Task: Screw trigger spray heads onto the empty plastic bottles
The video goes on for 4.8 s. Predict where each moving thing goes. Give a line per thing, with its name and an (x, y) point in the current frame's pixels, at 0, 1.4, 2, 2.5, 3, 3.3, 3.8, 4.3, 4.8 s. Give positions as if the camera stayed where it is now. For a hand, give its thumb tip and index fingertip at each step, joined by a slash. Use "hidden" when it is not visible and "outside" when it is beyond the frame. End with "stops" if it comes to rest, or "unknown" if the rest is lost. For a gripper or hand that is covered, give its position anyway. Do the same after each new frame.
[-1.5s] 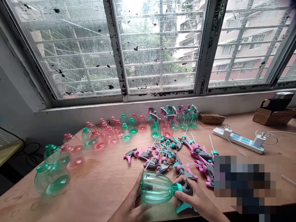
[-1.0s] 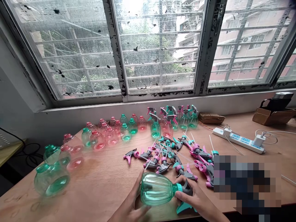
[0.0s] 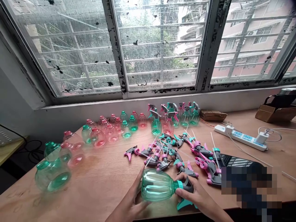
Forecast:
green ribbed plastic bottle: (157, 186) (158, 187) (158, 186) (158, 190) (157, 202) (155, 201) (161, 199) (186, 126) (190, 120)
grey and teal trigger spray head: (186, 188) (187, 190) (191, 194) (193, 206) outside (194, 216) (199, 203) (200, 120) (193, 108)
left hand: (151, 200)/(143, 166) (150, 203)/(146, 170) (148, 192)/(148, 170) (145, 192)/(149, 170) (147, 206)/(147, 171) (150, 200)/(147, 176) outside/(147, 180) (154, 205)/(152, 173) (155, 210)/(152, 175)
right hand: (177, 190)/(176, 184) (177, 188)/(177, 186) (178, 197)/(176, 188) (181, 210)/(177, 195) outside/(177, 207) (178, 217)/(176, 202) (184, 212)/(182, 194) (193, 122)/(200, 122) (184, 118)/(184, 115)

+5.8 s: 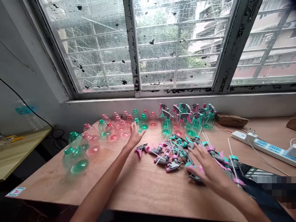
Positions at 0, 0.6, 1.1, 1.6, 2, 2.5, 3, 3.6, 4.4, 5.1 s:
pale green plastic bottle: (138, 126) (134, 137) (130, 147) (148, 174) (159, 178) (156, 173) (156, 174) (148, 167) (161, 180) (163, 176)
grey and teal trigger spray head: (197, 174) (197, 174) (197, 174) (197, 174) (197, 174) (193, 169) (193, 167) (203, 174) (192, 189) (192, 186)
grey and pink trigger spray head: (142, 148) (142, 148) (143, 152) (161, 170) (164, 172) (168, 175) stops
right hand: (189, 164)/(189, 148) (185, 178)/(187, 159) (188, 174)/(188, 161) (183, 177)/(184, 164) (182, 174)/(182, 162) (186, 172)/(185, 163) (185, 173)/(184, 160) (200, 181)/(197, 179) (183, 187)/(181, 180) (181, 185)/(182, 181)

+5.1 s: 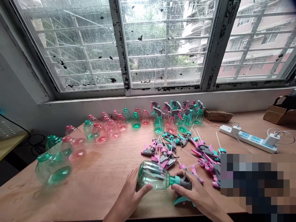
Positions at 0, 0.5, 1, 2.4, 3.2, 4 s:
pale green plastic bottle: (154, 176) (156, 180) (156, 182) (154, 183) stops
left hand: (152, 183)/(150, 164) (149, 189)/(140, 159) (150, 203)/(146, 165) (150, 202)/(139, 162) (148, 200)/(141, 165) (151, 200)/(141, 163)
right hand: (173, 184)/(174, 180) (174, 182)/(176, 181) (176, 186)/(176, 181) (175, 190)/(174, 184) stops

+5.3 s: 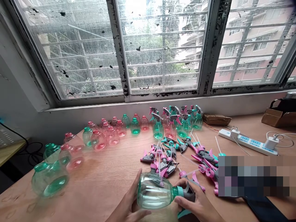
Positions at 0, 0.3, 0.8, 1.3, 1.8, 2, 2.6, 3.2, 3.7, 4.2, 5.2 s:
left hand: (150, 211)/(141, 170) (150, 215)/(141, 172) (151, 217)/(142, 172) (151, 216)/(143, 173) (151, 216)/(143, 173) (149, 214)/(142, 172) (150, 213)/(141, 171) (149, 211)/(141, 172) (148, 206)/(140, 171) stops

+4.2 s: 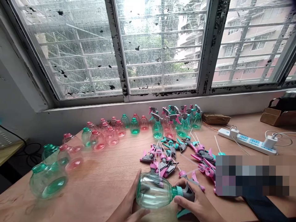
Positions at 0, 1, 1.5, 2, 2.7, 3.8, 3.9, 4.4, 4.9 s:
left hand: (148, 207)/(140, 171) (149, 207)/(141, 170) (149, 212)/(143, 174) (149, 211)/(144, 174) (148, 209)/(141, 172) (149, 211)/(140, 172) stops

